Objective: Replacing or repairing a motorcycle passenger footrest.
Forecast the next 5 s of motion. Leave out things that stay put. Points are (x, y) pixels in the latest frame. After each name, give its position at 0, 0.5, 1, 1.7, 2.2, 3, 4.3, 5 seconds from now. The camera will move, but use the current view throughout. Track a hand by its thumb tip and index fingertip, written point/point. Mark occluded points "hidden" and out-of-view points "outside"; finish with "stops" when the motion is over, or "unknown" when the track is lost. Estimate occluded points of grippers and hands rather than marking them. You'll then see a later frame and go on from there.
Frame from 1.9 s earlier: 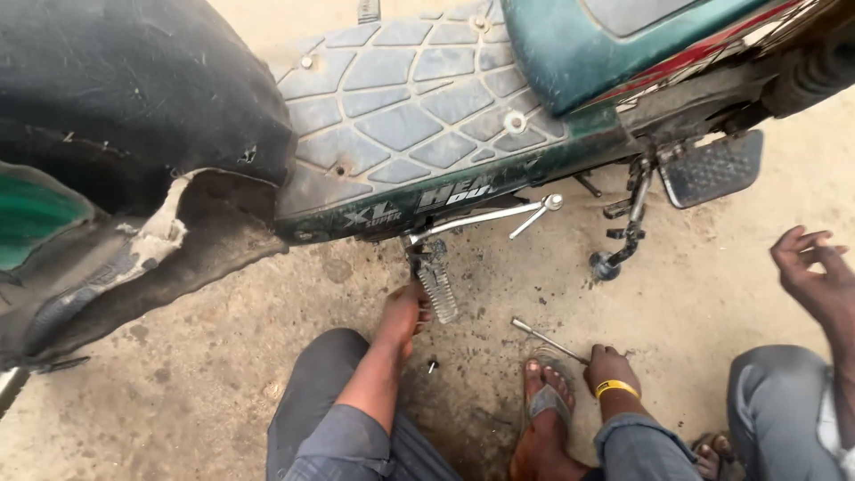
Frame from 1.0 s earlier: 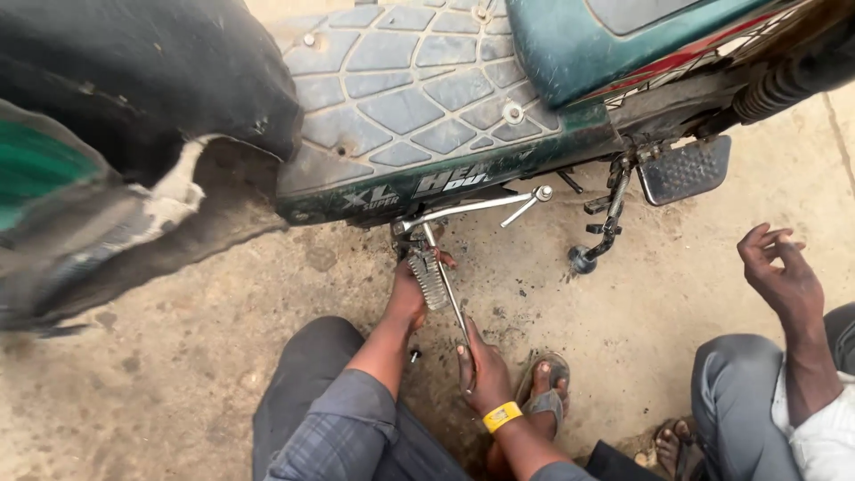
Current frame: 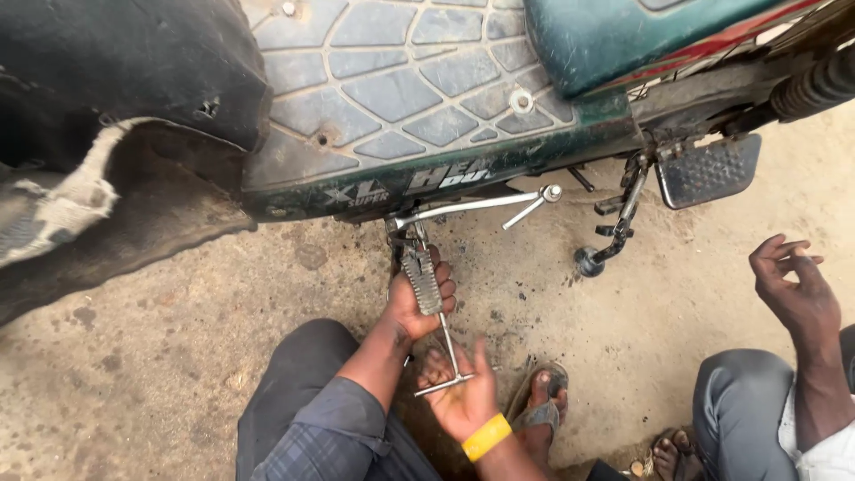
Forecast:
T-handle socket wrench: (442, 321) (441, 319) (432, 322) (434, 315) (436, 323) (435, 321) (447, 316) (491, 333)
left hand: (431, 256)/(427, 271) (430, 255)/(427, 266) (425, 255)/(425, 266) (420, 244)/(427, 252) (423, 245)/(432, 251) (425, 245)/(431, 251) (433, 259)/(451, 261) (422, 329)/(423, 318)
right hand: (490, 361)/(483, 348) (447, 375)/(426, 378) (451, 359)/(436, 388) (444, 379)/(440, 383) (452, 366)/(444, 394) (454, 378)/(434, 385) (469, 370)/(458, 379) (433, 242)/(437, 238)

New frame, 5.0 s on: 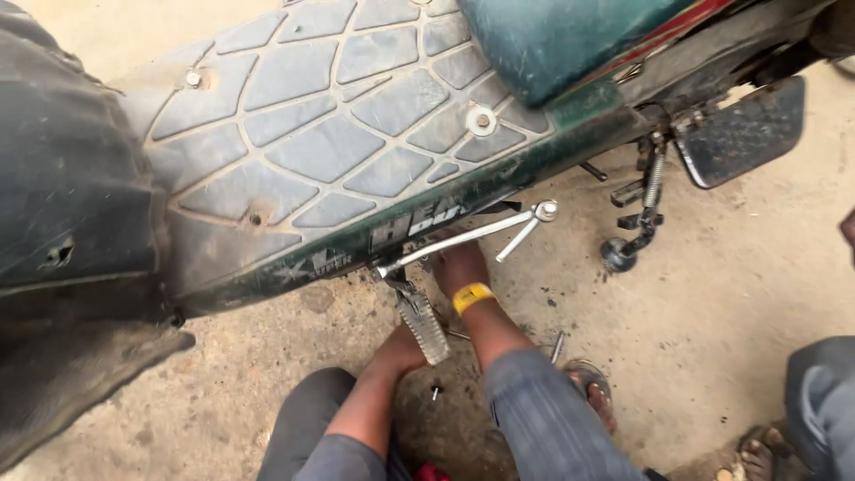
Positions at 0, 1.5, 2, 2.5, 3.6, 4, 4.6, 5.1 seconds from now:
left hand: (444, 345)/(443, 332) (357, 282)/(378, 279) (348, 284)/(375, 281) (346, 283)/(374, 280) (390, 278)/(389, 269) (399, 276)/(397, 267) (396, 271)/(394, 265) (401, 273)/(393, 259)
right hand: (435, 247)/(440, 241) (423, 258)/(421, 249) (423, 254)/(423, 254) (410, 265)/(415, 260) (422, 248)/(433, 238) (425, 250)/(437, 226) (428, 246)/(445, 233) (427, 245)/(431, 243)

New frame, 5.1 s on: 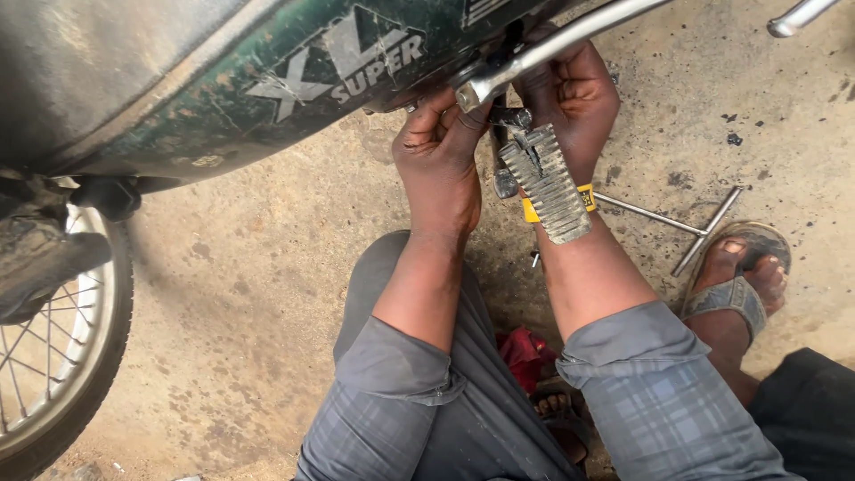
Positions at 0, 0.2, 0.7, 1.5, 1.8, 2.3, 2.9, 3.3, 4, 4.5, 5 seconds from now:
T-handle socket wrench: (648, 214) (648, 214) (648, 214) (648, 214) (648, 214) (648, 214) (648, 214) (648, 214) (609, 215) (613, 254) (533, 233)
left hand: (479, 108)/(468, 85) (482, 107)/(471, 84) (477, 103)/(473, 85) (479, 106)/(475, 86) (476, 102)/(472, 84) (475, 105)/(469, 90) (470, 106)/(462, 90) (454, 107)/(448, 97) (482, 150)/(510, 147) (507, 101)/(575, 74) (485, 127)/(510, 111)
right hand: (524, 56)/(531, 51) (528, 55)/(534, 47) (535, 59)/(524, 59) (539, 55)/(524, 59) (537, 53)/(524, 81) (534, 54)/(520, 71) (527, 63)/(514, 85) (526, 68)/(516, 78) (656, 243)/(672, 229) (595, 356)/(627, 267) (563, 311)/(571, 263)

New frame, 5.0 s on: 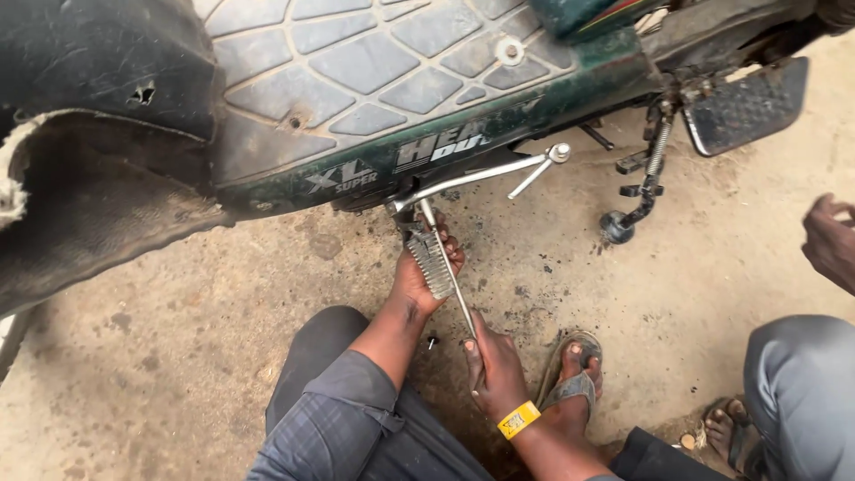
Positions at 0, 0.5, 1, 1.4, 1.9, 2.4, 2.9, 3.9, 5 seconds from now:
T-handle socket wrench: (453, 281) (454, 290) (454, 292) (463, 299) (455, 273) (449, 289) (463, 295) (434, 318) (419, 319)
silver hex bolt: hidden hidden hidden hidden hidden (486, 233) (508, 272) outside hidden
left hand: (427, 224)/(440, 218) (420, 222)/(440, 221) (433, 221)/(442, 201) (437, 222)/(439, 216) (448, 224)/(467, 209) (474, 233)/(479, 253) (494, 238)/(515, 248) (470, 247)/(492, 257) (441, 229)/(445, 215)
right hand: (468, 344)/(473, 311) (466, 339)/(471, 303) (503, 353)/(498, 349) (492, 361)/(477, 363) (529, 312)/(536, 299) (488, 240)/(481, 227) (653, 246)/(619, 301) (719, 470)/outside (467, 362)/(463, 343)

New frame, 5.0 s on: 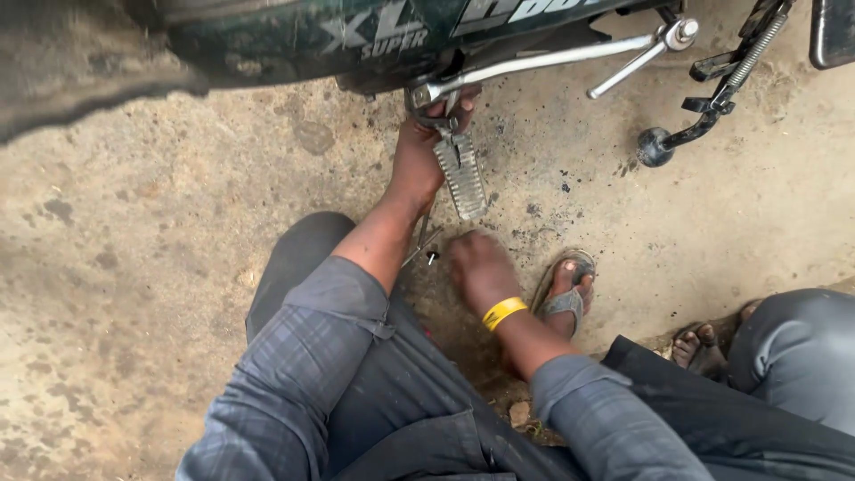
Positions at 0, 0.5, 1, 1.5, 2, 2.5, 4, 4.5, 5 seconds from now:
T-handle socket wrench: (427, 214) (418, 206) (459, 214) (450, 218) (437, 233) (454, 216) (404, 215) stops
small bolt with black washer: (432, 257) (480, 223) (481, 193) (482, 160) hidden hidden hidden hidden hidden
left hand: (462, 106)/(469, 88) (463, 129)/(467, 122) (496, 205)/(493, 188) (471, 163)/(479, 150) (477, 211)/(477, 207) (474, 186)/(476, 180) (476, 147)/(440, 106) (477, 151)/(435, 124) (497, 158)/(461, 120)
right hand: (461, 267)/(458, 247) (476, 231)/(476, 222) (532, 157)/(533, 157) (489, 167)/(480, 149) (456, 129)/(460, 118) (475, 138)/(479, 134) (446, 110)/(449, 91) (452, 105)/(456, 87) (465, 97)/(468, 88)

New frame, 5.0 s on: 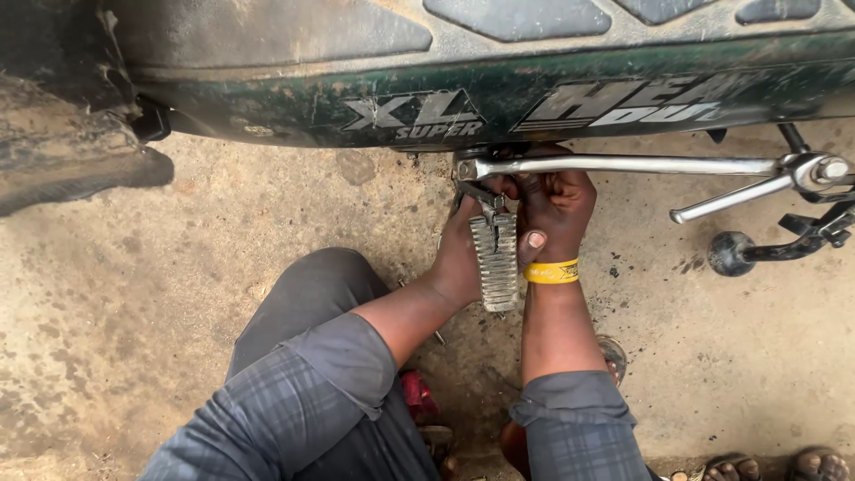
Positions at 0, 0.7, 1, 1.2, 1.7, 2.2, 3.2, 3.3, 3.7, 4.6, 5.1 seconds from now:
left hand: (543, 241)/(511, 187) (536, 236)/(503, 187) (550, 241)/(510, 176) (549, 242)/(512, 178) (554, 241)/(511, 175) (554, 240)/(508, 170) (550, 258)/(482, 206) (550, 259)/(482, 209) (551, 260)/(481, 206) (554, 266)/(484, 210) (545, 257)/(484, 197)
right hand: (521, 164)/(527, 154) (509, 160)/(510, 153) (518, 163)/(515, 149) (521, 161)/(517, 149) (518, 160)/(519, 152) (513, 154)/(508, 155) (526, 165)/(512, 166) stops

